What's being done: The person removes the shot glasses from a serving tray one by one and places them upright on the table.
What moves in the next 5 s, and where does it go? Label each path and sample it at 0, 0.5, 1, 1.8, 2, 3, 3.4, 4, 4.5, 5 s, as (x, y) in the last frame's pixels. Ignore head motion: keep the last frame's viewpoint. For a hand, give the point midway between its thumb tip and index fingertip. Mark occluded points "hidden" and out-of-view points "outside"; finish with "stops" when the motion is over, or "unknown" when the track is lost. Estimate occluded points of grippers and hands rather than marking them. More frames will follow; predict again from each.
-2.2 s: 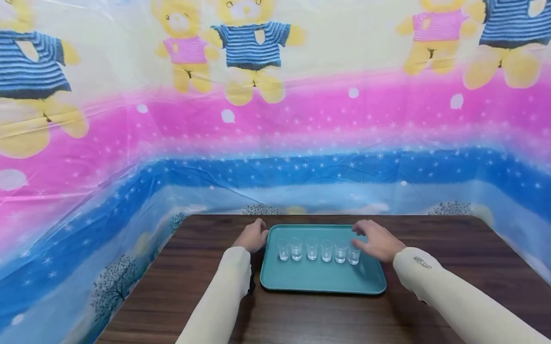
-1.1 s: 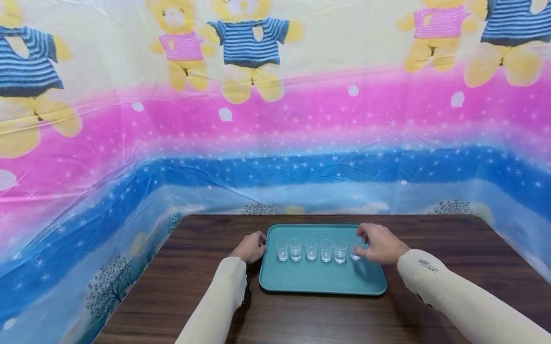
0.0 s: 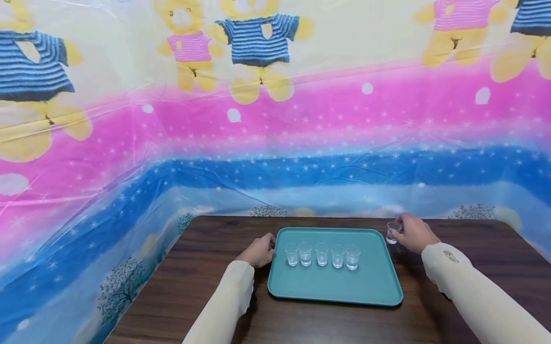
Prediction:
clear shot glass: (352, 258) (352, 258) (352, 258) (352, 258) (352, 258) (377, 244) (394, 241) stops
right hand: (382, 224) (380, 219) (364, 228) (345, 245) (343, 247) (369, 236) (386, 234) (387, 234) (387, 232) (373, 233)

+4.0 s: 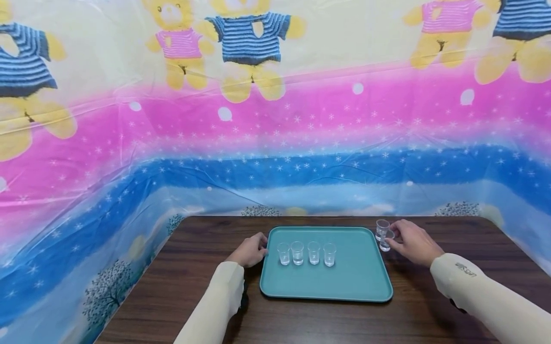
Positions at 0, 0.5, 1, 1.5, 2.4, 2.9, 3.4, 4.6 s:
clear shot glass: (330, 255) (330, 255) (330, 255) (330, 255) (331, 252) (354, 238) (382, 237) (392, 249)
right hand: (377, 232) (377, 230) (364, 231) (336, 243) (323, 245) (346, 231) (373, 230) (383, 240)

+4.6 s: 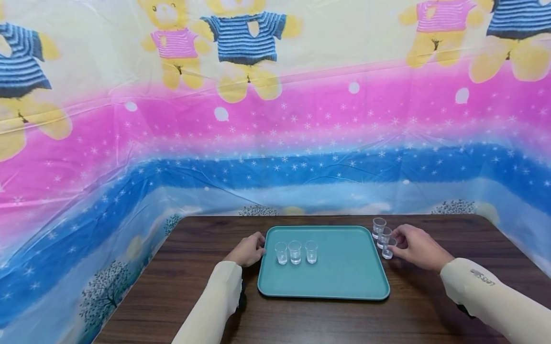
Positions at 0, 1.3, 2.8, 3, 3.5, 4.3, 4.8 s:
clear shot glass: (312, 252) (312, 252) (313, 252) (317, 252) (337, 248) (389, 248) (396, 256)
right hand: (380, 239) (325, 241) (305, 245) (309, 243) (329, 239) (379, 242) (386, 248)

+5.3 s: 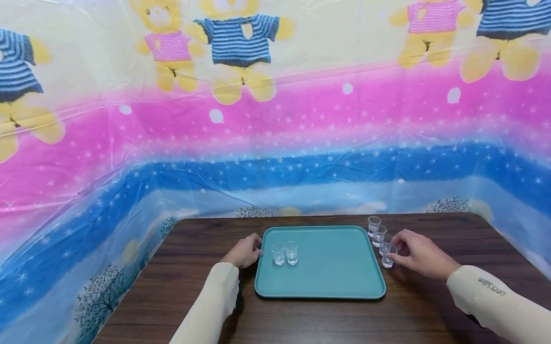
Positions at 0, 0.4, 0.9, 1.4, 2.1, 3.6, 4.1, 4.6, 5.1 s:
clear shot glass: (292, 252) (292, 252) (292, 252) (292, 252) (292, 252) (304, 253) (326, 248) (352, 245) (370, 249)
right hand: (379, 246) (369, 240) (339, 237) (311, 239) (288, 243) (296, 244) (316, 240) (342, 239) (360, 242)

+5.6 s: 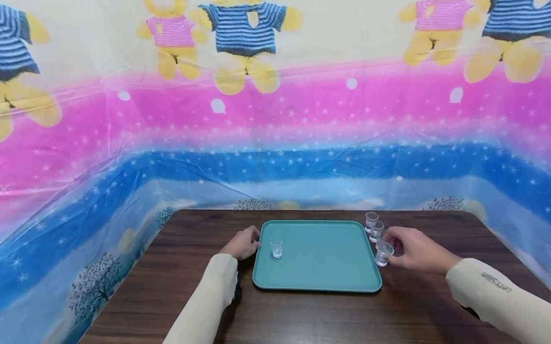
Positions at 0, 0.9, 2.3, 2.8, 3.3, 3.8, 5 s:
clear shot glass: (383, 253) (390, 262) hidden (387, 261) stops
clear shot glass: (276, 247) (276, 247) (276, 247) (276, 247) (280, 248) (299, 243) (364, 255)
right hand: (374, 247) (379, 252) (303, 238) (276, 237) (269, 239) (290, 235) (356, 247)

